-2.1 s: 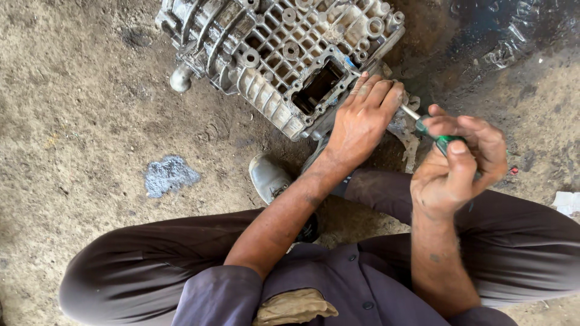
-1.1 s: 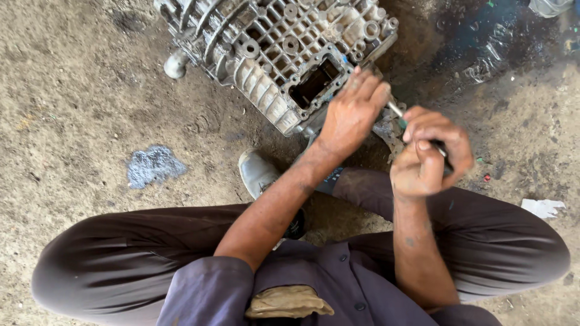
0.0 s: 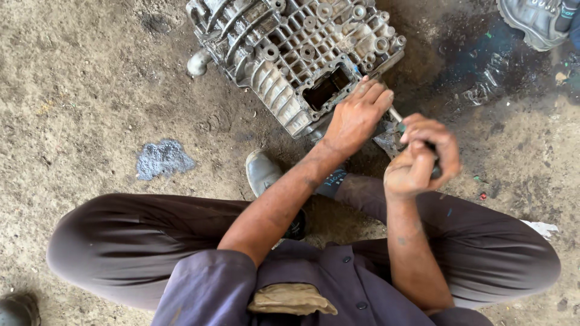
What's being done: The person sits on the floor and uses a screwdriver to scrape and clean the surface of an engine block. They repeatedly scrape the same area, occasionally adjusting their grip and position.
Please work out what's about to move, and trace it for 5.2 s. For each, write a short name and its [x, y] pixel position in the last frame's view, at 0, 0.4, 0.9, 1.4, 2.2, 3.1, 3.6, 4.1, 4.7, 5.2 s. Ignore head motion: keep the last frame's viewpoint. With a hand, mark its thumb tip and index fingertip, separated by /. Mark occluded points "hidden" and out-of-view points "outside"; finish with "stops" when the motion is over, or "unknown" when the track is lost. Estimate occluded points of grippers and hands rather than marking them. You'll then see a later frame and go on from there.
green-handled screwdriver: [396, 115] [393, 112] [394, 123] [392, 112] [386, 113] [383, 108] [387, 114] [392, 118] [401, 123] [398, 142]
left hand: [379, 107]/[384, 99] [380, 108]/[383, 101] [378, 102]/[384, 93] [378, 105]/[382, 98] [374, 101]/[373, 97] [370, 92]/[374, 86] [373, 98]/[374, 94] [377, 103]/[381, 97] [383, 102]/[386, 97] [384, 129]/[390, 113]
right hand: [419, 145]/[415, 138] [411, 148]/[406, 141] [408, 151]/[405, 142] [408, 147]/[403, 142] [399, 148]/[395, 139] [398, 146]/[392, 137] [395, 148]/[390, 137] [406, 154]/[400, 145] [420, 152]/[415, 143] [408, 183]/[405, 173]

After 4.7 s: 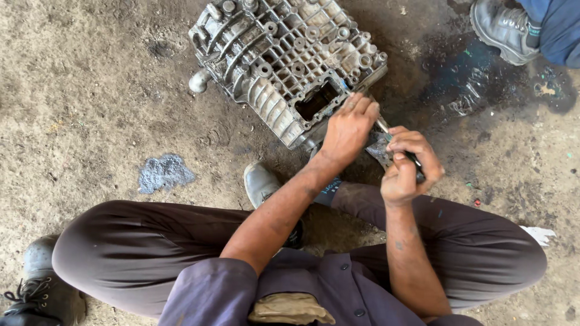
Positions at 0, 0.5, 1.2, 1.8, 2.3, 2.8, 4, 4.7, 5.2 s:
green-handled screwdriver: [382, 128] [381, 145] [377, 157] [376, 160] [372, 162] [370, 163] [368, 165] [363, 164] [357, 159]
left hand: [366, 111]/[369, 106] [369, 135]/[373, 120] [365, 143]/[373, 130] [364, 147]/[368, 135] [367, 144]/[369, 133] [382, 143]/[364, 141] [382, 141]/[367, 139] [375, 137]/[359, 138] [368, 138]/[354, 137]
right hand: [400, 153]/[395, 144] [391, 181]/[387, 171] [399, 191]/[393, 166] [386, 181]/[385, 160] [376, 179]/[378, 161] [374, 180]/[375, 163] [373, 180]/[372, 163] [367, 176]/[366, 159] [361, 178]/[360, 161]

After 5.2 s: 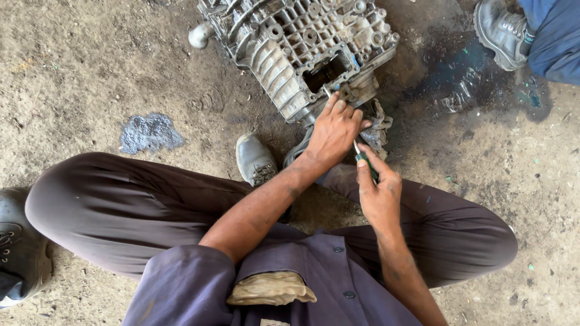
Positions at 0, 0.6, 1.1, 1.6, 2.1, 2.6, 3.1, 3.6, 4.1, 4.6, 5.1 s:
green-handled screwdriver: [355, 146] [354, 148] [352, 147] [339, 151] [344, 162] [340, 145] [336, 134] [330, 133] [332, 131] [331, 125] [337, 132]
left hand: [369, 127]/[354, 124] [368, 129]/[354, 129] [364, 133]/[353, 128] [358, 136]/[346, 131] [367, 146]/[350, 144] [362, 129]/[347, 125] [353, 108]/[337, 112] [350, 107]/[335, 111] [352, 104]/[337, 106] [350, 100]/[337, 101] [357, 100]/[344, 103]
right hand: [359, 165]/[359, 148] [359, 169]/[359, 153] [363, 164]/[355, 156] [353, 165]/[337, 171] [361, 177]/[343, 185] [354, 176]/[354, 150] [346, 152]/[342, 139] [349, 150]/[341, 142] [352, 146]/[340, 143] [354, 142]/[338, 138] [358, 142]/[342, 137]

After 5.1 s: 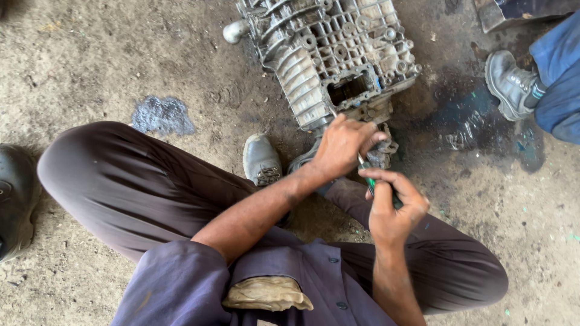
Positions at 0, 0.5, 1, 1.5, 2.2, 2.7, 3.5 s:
green-handled screwdriver: [361, 159] [362, 152] [356, 150] [355, 140] [356, 134] [364, 133] [366, 132]
left hand: [384, 133]/[368, 132] [385, 134]/[369, 134] [379, 123]/[361, 125] [377, 121]/[362, 121] [381, 119]/[364, 118] [388, 113]/[371, 113] [392, 109]/[377, 109]
right hand: [382, 174]/[368, 166] [384, 172]/[371, 166] [378, 165]/[365, 159] [375, 161]/[361, 154] [373, 158]/[360, 151] [379, 154]/[364, 145] [384, 152]/[371, 144]

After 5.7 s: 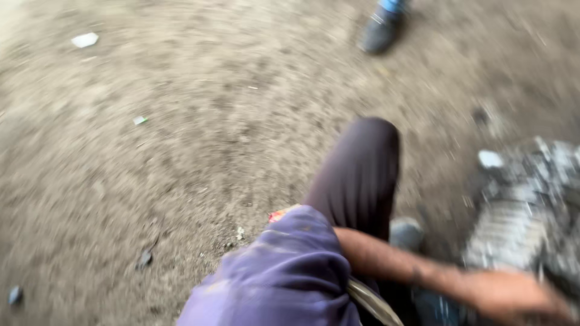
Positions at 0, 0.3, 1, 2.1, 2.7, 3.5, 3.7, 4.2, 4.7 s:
green-handled screwdriver: hidden [521, 307] [503, 284] [522, 263] outside outside outside outside outside
left hand: [553, 325]/outside [532, 312]/[567, 305] [517, 269]/[519, 282] [532, 252]/[542, 233] [572, 269]/outside outside outside outside outside
right hand: [538, 303]/[555, 291] outside [497, 293]/[492, 283] [526, 265]/[528, 256] outside outside outside outside outside

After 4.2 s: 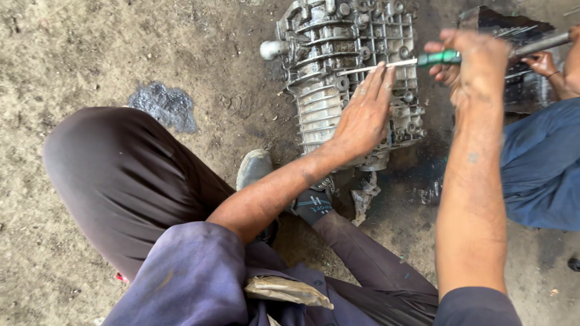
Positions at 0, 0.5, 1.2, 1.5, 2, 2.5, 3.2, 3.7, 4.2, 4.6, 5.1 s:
green-handled screwdriver: [410, 62] [409, 76] [375, 91] [374, 97] [369, 92] [364, 88] [356, 90] [358, 91] [357, 92] [356, 91] [371, 107]
left hand: [384, 108]/[387, 65] [372, 110]/[389, 71] [358, 93]/[372, 66] [367, 97]/[371, 81] [365, 87]/[369, 68] [356, 93]/[372, 75] [348, 94]/[364, 78] [353, 95]/[366, 77] [358, 89]/[363, 80] [348, 94]/[361, 78] [368, 89]/[363, 82]
right hand: [455, 39]/[444, 32] [448, 70]/[441, 63] [390, 87]/[387, 72] [391, 91]/[410, 53] [376, 86]/[405, 36] [472, 90]/[517, 39] [466, 102]/[476, 73] [472, 120]/[486, 95] [476, 124]/[483, 97] [479, 120]/[479, 97] [393, 96]/[383, 93]

